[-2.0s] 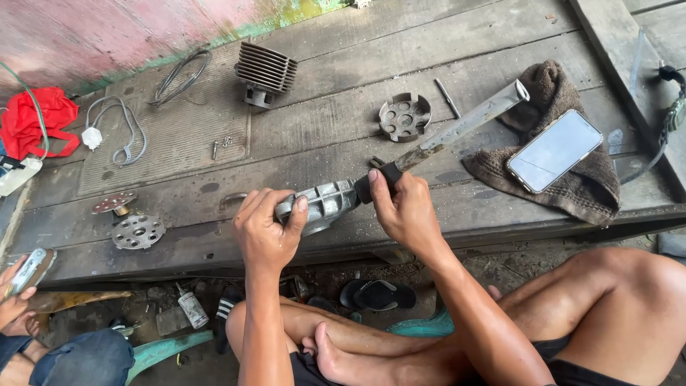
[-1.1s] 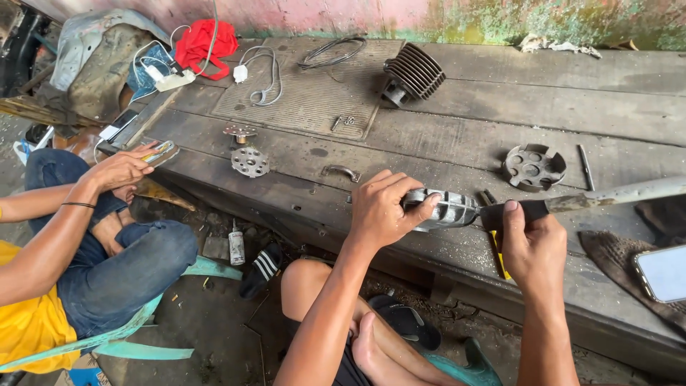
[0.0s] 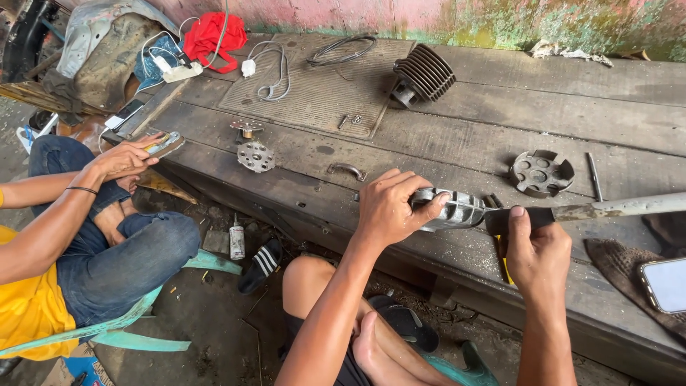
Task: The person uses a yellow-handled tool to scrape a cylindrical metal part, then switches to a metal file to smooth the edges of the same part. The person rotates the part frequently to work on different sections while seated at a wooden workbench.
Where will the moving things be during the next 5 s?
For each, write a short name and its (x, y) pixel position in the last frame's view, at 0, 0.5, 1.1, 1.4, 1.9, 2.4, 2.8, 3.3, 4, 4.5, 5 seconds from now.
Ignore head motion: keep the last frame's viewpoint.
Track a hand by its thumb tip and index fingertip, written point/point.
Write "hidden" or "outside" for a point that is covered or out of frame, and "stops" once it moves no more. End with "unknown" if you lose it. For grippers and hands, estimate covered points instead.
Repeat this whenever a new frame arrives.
round ribbed metal engine cover: (452, 209) (451, 209) (452, 209) (453, 209) (453, 207) (454, 206) (455, 205) (461, 201) (466, 196) stops
metal-handled scraper: (600, 209) (598, 210) (598, 210) (600, 211) (602, 215) (596, 214) (594, 216) (599, 217) (579, 215) (589, 218) (587, 233)
left hand: (446, 196)/(428, 193) (447, 195)/(428, 192) (447, 195)/(428, 192) (446, 194)/(427, 192) (448, 194)/(428, 190) (449, 193)/(428, 188) (450, 193)/(430, 186) (460, 187)/(437, 184) (465, 178)/(442, 183) (463, 177)/(441, 184) (463, 173)/(441, 182)
right hand: (517, 209)/(512, 248) (516, 209)/(517, 254) (517, 208)/(516, 251) (516, 208)/(522, 255) (522, 207)/(520, 257) (516, 207)/(516, 255) (515, 206)/(503, 253) (517, 206)/(503, 245) (500, 209)/(483, 231) (516, 218)/(496, 234) (519, 214)/(490, 228)

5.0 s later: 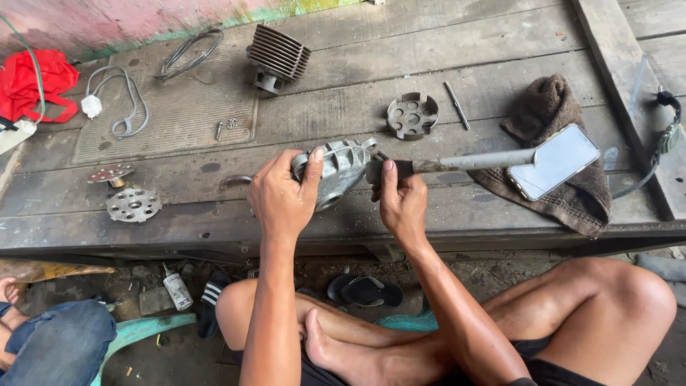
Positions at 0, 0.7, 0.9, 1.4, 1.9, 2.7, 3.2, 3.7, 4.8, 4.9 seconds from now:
round ribbed metal engine cover: (336, 170) (334, 173) (330, 177) (334, 166) (327, 170) (322, 178) (318, 174) (319, 171) (317, 166) (317, 165)
metal-handled scraper: (448, 164) (443, 174) (448, 176) (426, 145) (443, 160) (461, 176) stops
yellow-handled wire brush: (381, 157) (381, 157) (381, 157) (381, 157) (381, 157) (389, 189) (401, 179) (346, 186) (361, 178) (373, 170)
left hand: (319, 153)/(308, 168) (316, 157)/(303, 164) (318, 161)/(305, 167) (318, 145)/(304, 152) (307, 137)/(299, 159) (312, 140)/(300, 165) (307, 140)/(302, 159) (291, 135)/(307, 170) (291, 124)/(301, 168) (290, 120)/(298, 165)
right hand: (392, 168)/(376, 190) (386, 170)/(371, 194) (387, 164)/(369, 199) (388, 188)/(402, 198) (428, 195)/(445, 203) (391, 199)/(395, 179) (417, 183)/(419, 175) (367, 190)/(361, 164) (381, 179)/(376, 173) (390, 176)/(384, 166)

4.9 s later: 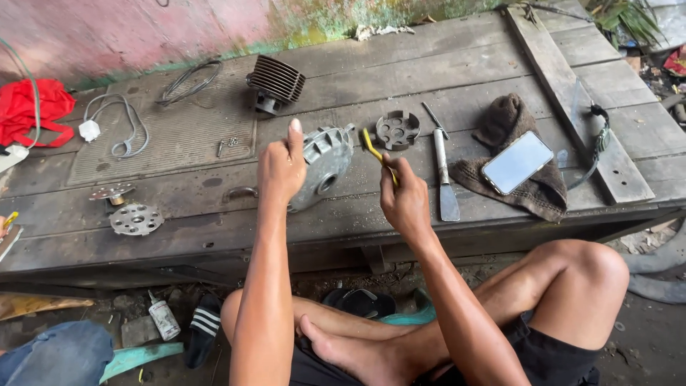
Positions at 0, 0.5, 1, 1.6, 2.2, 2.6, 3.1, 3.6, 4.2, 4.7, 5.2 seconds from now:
round ribbed metal engine cover: (322, 166) (321, 166) (321, 166) (323, 166) (323, 166) (320, 165) (322, 165) (322, 165) (330, 166) (315, 140) (334, 150)
yellow-handled wire brush: (378, 157) (357, 142) (351, 149) (365, 149) (379, 140) (362, 148) (360, 149) (360, 146) (393, 151) (432, 156) (427, 160)
left hand: (300, 127)/(304, 168) (297, 123)/(302, 168) (297, 126)/(303, 170) (301, 127)/(307, 169) (304, 127)/(307, 170) (302, 125)/(305, 169) (301, 125)/(303, 168) (300, 123)/(302, 166) (335, 149)/(308, 169) (312, 142)/(289, 156) (330, 139)/(306, 156)
right hand: (385, 173)/(380, 164) (362, 162)/(357, 152) (358, 167)/(354, 161) (377, 163)/(373, 158) (392, 153)/(389, 148) (374, 159)/(372, 155) (369, 163)/(368, 157) (367, 163)/(367, 159) (400, 164)/(399, 156) (428, 170)/(427, 160) (420, 179)/(417, 168)

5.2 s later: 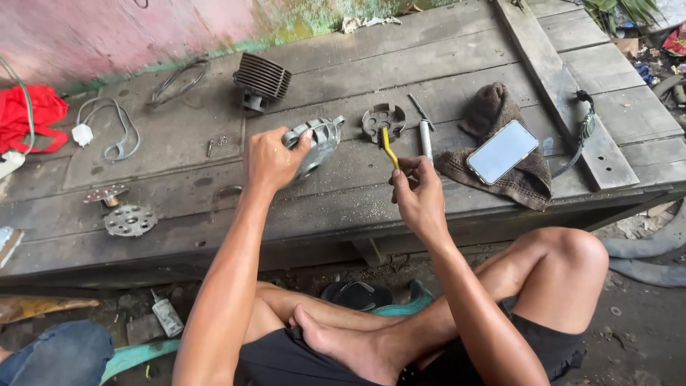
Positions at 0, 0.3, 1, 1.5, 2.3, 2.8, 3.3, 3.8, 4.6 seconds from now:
round ribbed metal engine cover: (315, 147) (310, 160) stops
yellow-handled wire brush: (391, 154) (381, 152) (348, 143) (375, 121) (346, 147) (358, 128) (352, 136) (356, 154) (364, 141)
left hand: (310, 136)/(288, 153) (299, 122)/(281, 155) (300, 122)/(283, 157) (301, 124)/(284, 158) (300, 125)/(284, 158) (302, 126)/(287, 160) (303, 124)/(288, 157) (301, 124)/(287, 156) (298, 121)/(286, 154)
right hand: (399, 172)/(397, 162) (385, 166)/(384, 156) (355, 158)/(353, 154) (376, 135)/(376, 136) (353, 159)/(350, 156) (363, 143)/(364, 145) (354, 151)/(354, 148) (363, 160)/(362, 159) (372, 155)/(372, 152)

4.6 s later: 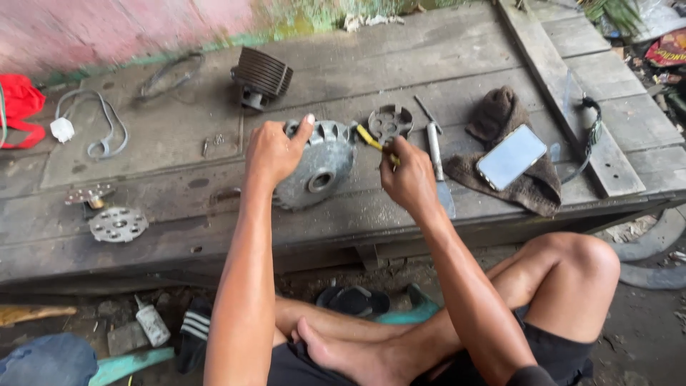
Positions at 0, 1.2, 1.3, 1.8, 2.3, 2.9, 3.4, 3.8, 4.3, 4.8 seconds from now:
yellow-handled wire brush: (375, 144) (369, 163) (369, 162) (387, 160) (369, 177) (369, 172) (356, 191) (346, 201) (310, 220) (317, 214)
left hand: (308, 121)/(294, 156) (311, 122)/(292, 157) (311, 124)/(293, 157) (310, 123)/(290, 157) (312, 124)/(289, 156) (310, 124)/(288, 158) (306, 117)/(290, 155) (292, 109)/(289, 148) (278, 114)/(280, 140) (285, 122)/(286, 133)
right hand: (383, 158)/(384, 155) (376, 172)/(374, 177) (377, 170)/(376, 175) (394, 168)/(394, 170) (374, 185)/(373, 189) (374, 180)/(372, 181) (363, 208)/(364, 198) (354, 215)/(355, 206) (323, 230)/(324, 230) (328, 218)/(333, 228)

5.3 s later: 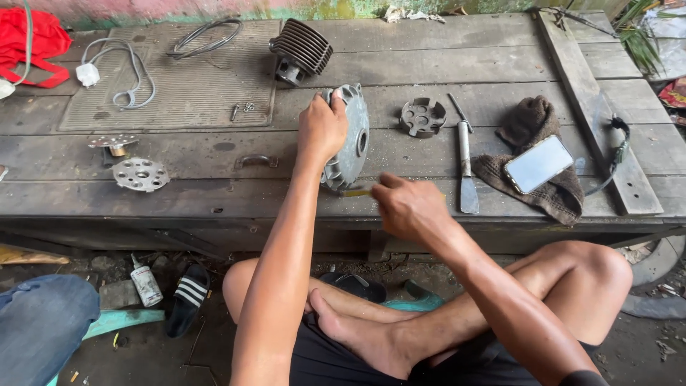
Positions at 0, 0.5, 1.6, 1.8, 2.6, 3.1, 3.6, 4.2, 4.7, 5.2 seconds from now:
round ribbed metal engine cover: (347, 138) (349, 140) (350, 138) (351, 141) (374, 134) (378, 137) (384, 134) (367, 117) (358, 112) (331, 116)
yellow-handled wire brush: (366, 193) (361, 179) (366, 186) (370, 204) (391, 184) (399, 195) (403, 196) (401, 160) (412, 152) (392, 128)
left hand: (335, 96)/(330, 107) (338, 100)/(333, 114) (337, 93)/(318, 67) (335, 94)/(320, 69) (380, 102)/(360, 88) (385, 104)/(365, 91) (389, 98)/(367, 85) (364, 73)/(341, 67) (348, 66)/(326, 63) (296, 85)/(265, 102)
right hand: (379, 199)/(383, 202) (375, 186)/(381, 189) (380, 189)/(381, 190) (385, 207)/(385, 208) (403, 190)/(404, 192) (410, 196)/(416, 201) (416, 198)/(417, 202) (412, 165)/(417, 168) (420, 163)/(424, 161) (372, 144)/(376, 138)

